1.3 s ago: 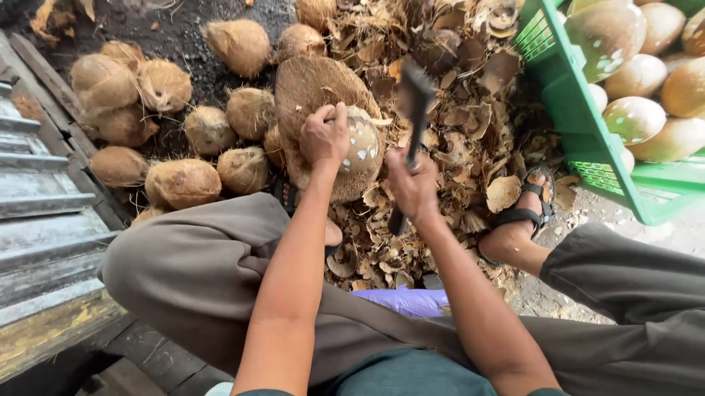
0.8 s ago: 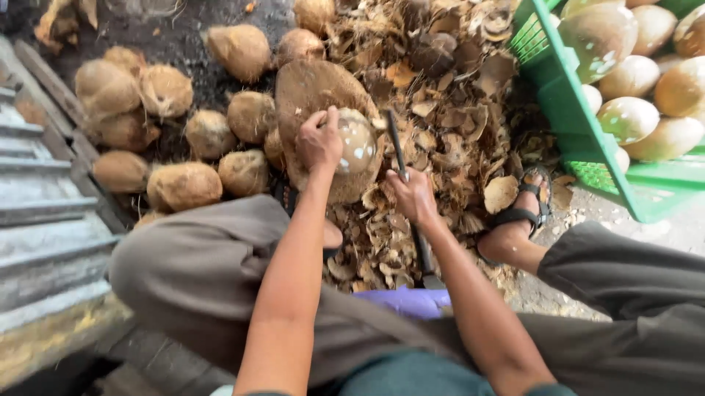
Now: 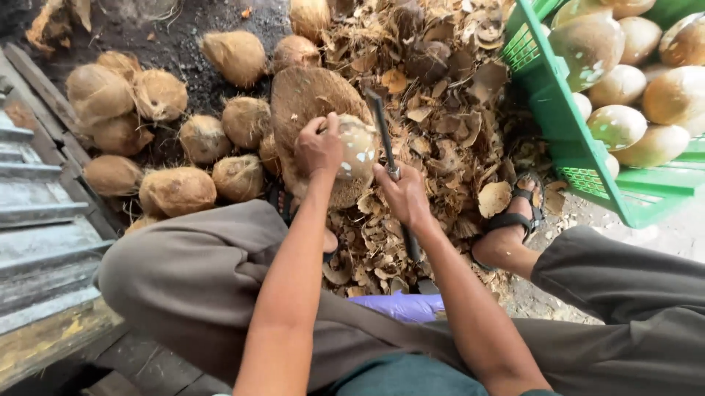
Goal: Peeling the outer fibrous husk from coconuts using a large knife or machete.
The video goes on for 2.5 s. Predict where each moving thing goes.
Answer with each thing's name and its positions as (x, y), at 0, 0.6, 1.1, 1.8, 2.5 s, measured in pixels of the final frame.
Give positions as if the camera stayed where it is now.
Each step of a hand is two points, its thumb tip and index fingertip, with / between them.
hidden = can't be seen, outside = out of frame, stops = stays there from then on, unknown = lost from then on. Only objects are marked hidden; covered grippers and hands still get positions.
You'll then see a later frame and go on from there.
large dark cleaver: (392, 171) (423, 145) (439, 145) (411, 187) (418, 152)
partly shelled coconut with white spots: (347, 147) (351, 143) (363, 143) (353, 134) (341, 150)
left hand: (338, 113)/(334, 119) (330, 115)/(335, 124) (363, 109)/(357, 115) (345, 106)/(338, 108) (339, 121)/(337, 135)
right hand: (371, 172)/(385, 193) (401, 143)/(411, 165) (415, 147)/(416, 174) (395, 174)/(401, 185) (395, 153)/(402, 172)

